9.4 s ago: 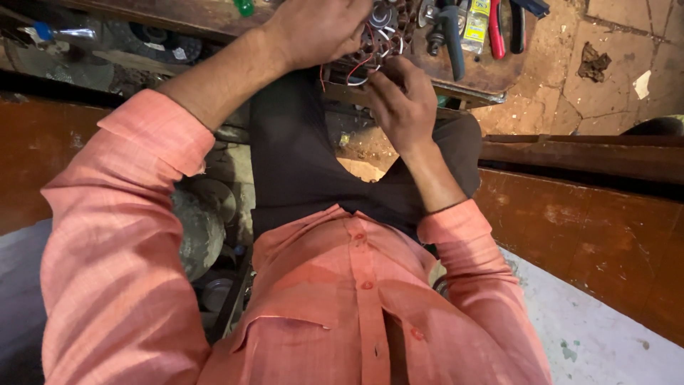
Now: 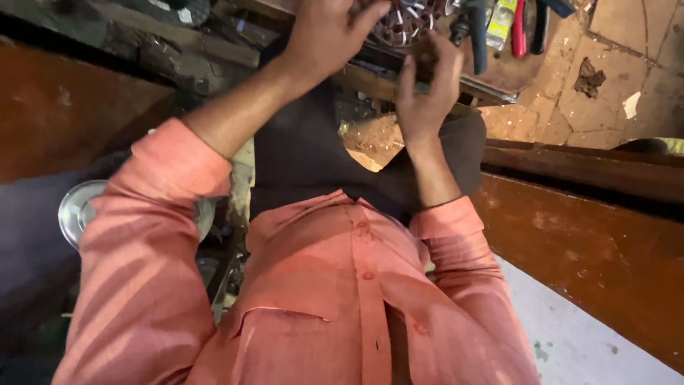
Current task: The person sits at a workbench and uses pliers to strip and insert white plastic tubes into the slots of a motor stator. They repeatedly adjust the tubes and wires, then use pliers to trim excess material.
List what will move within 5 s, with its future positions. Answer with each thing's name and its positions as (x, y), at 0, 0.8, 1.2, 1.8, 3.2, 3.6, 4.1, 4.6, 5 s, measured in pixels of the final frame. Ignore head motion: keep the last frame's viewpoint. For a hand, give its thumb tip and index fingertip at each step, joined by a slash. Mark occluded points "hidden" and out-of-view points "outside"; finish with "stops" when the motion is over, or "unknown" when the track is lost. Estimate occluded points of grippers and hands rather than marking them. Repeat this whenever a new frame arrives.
metal snips with dark grey handles: (477, 16) (477, 16) (477, 16) outside (434, 125) (437, 115) (435, 112) (446, 110) (432, 111)
round motor stator with white tubes and red leads: (400, 13) outside stops
left hand: (383, 8)/(374, 2) (358, 51)/(371, 2) (390, 65)/(404, 46) (351, 126)/(351, 111) (412, 56)/(419, 43) (432, 51)/(440, 37) (429, 50)/(435, 37) (424, 41)/(426, 34) (424, 81)/(405, 44)
right hand: (412, 57)/(431, 29) (392, 56)/(397, 39) (512, 1)/outside (527, 21)/outside (408, 179)/(448, 131) (410, 165)/(457, 125) (413, 160)/(451, 122) (429, 149)/(463, 110) (413, 161)/(440, 115)

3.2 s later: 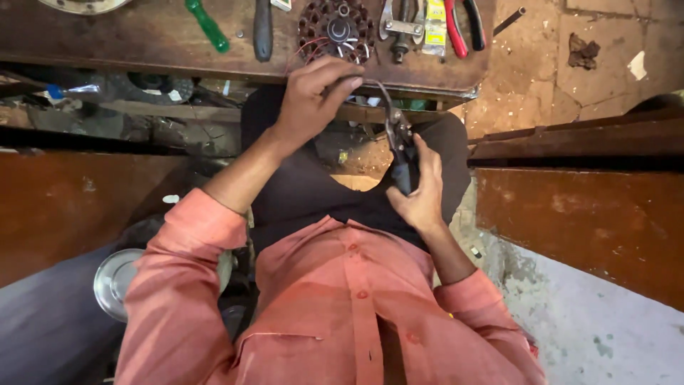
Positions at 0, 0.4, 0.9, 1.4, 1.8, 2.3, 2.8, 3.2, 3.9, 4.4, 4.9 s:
metal snips with dark grey handles: (399, 134) (399, 124) (395, 122) (403, 118) (394, 122) (403, 118) (399, 133) (385, 120) (386, 113) (391, 108) (396, 107)
left hand: (357, 81)/(359, 69) (372, 72)/(375, 59) (370, 72)/(373, 60) (364, 66)/(366, 59) (377, 98)/(351, 72) (359, 105)/(346, 63) (291, 117)/(313, 102) (327, 45)/(330, 35) (353, 53)/(358, 45) (360, 69)/(359, 51) (359, 80)/(330, 55)
right hand: (395, 186)/(418, 135) (395, 173)/(424, 127) (395, 168)/(417, 126) (407, 155)/(424, 112) (396, 169)/(407, 122) (385, 177)/(410, 129) (380, 181)/(405, 136) (379, 169)/(404, 122) (386, 157)/(404, 112) (397, 153)/(410, 104) (380, 165)/(406, 113)

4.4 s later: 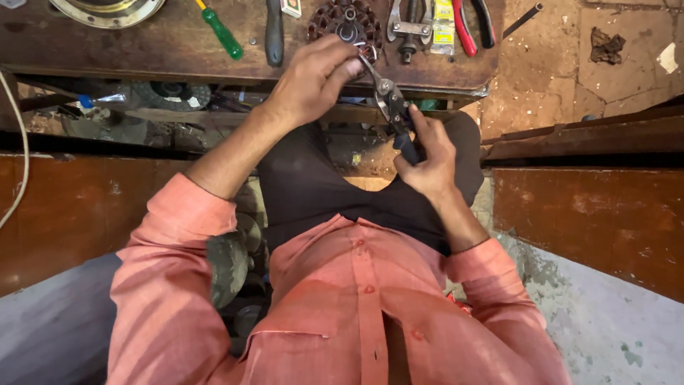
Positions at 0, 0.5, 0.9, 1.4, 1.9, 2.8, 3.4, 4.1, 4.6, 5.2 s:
metal snips with dark grey handles: (394, 109) (401, 108) (431, 116) (391, 121) (390, 111) (393, 109) (393, 102) (426, 39) stops
left hand: (361, 72)/(359, 54) (360, 83)/(331, 61) (277, 74)/(289, 44) (341, 42)/(336, 32) (353, 52)/(353, 41) (351, 57)/(356, 49) (375, 79)/(342, 67) (295, 109)/(291, 104) (302, 96)/(294, 80) (366, 87)/(371, 72)
right hand: (403, 154)/(414, 105) (387, 167)/(412, 114) (399, 172)/(431, 128) (386, 167)/(414, 120) (388, 156)/(411, 109) (400, 151)/(416, 108) (382, 156)/(402, 107) (405, 67)/(416, 7) (286, 53)/(287, 21) (381, 91)/(382, 81)

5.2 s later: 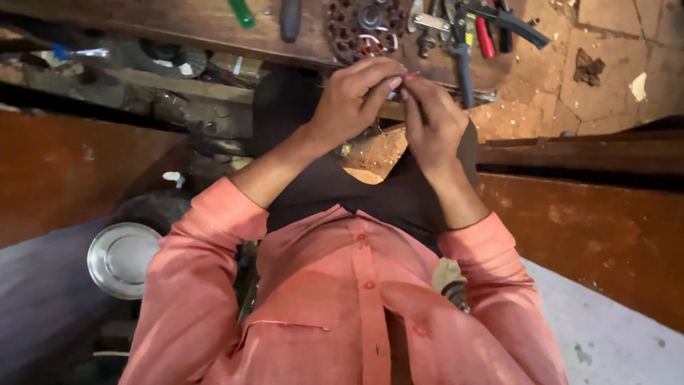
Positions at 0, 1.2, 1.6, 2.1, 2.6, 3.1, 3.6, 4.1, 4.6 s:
left hand: (393, 81)/(400, 67) (392, 88)/(394, 79) (387, 85)/(390, 77) (380, 85)/(385, 78) (382, 81)/(385, 74) (340, 23)/(345, 12) (367, 72)/(372, 62) (364, 93)/(370, 82) (355, 118)/(360, 99)
right hand: (405, 88)/(409, 78) (404, 93)/(410, 87) (400, 96)/(409, 82) (389, 93)/(397, 86) (394, 85)/(393, 87) (350, 88)/(342, 66) (363, 102)/(364, 85) (387, 86)/(388, 76) (359, 69)/(358, 66)

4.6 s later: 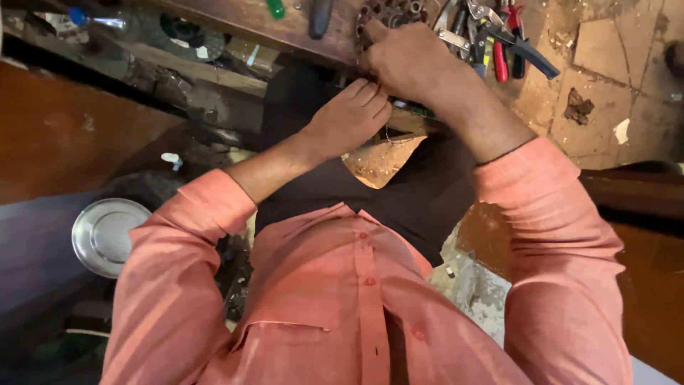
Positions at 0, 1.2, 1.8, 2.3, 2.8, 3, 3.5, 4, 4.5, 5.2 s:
left hand: (374, 120)/(382, 103) (418, 85)/(419, 77) (416, 97)/(422, 89) (411, 93)/(414, 85) (409, 96)/(413, 89) (410, 96)/(414, 89) (401, 102)/(409, 93) (352, 115)/(341, 91) (352, 104)/(343, 81) (354, 103)/(345, 78)
right hand: (385, 74)/(384, 70) (419, 111)/(422, 100) (428, 102)/(435, 94) (420, 109)/(434, 90) (420, 106)/(426, 98) (419, 105)/(425, 96) (420, 103)/(416, 117) outside outside outside

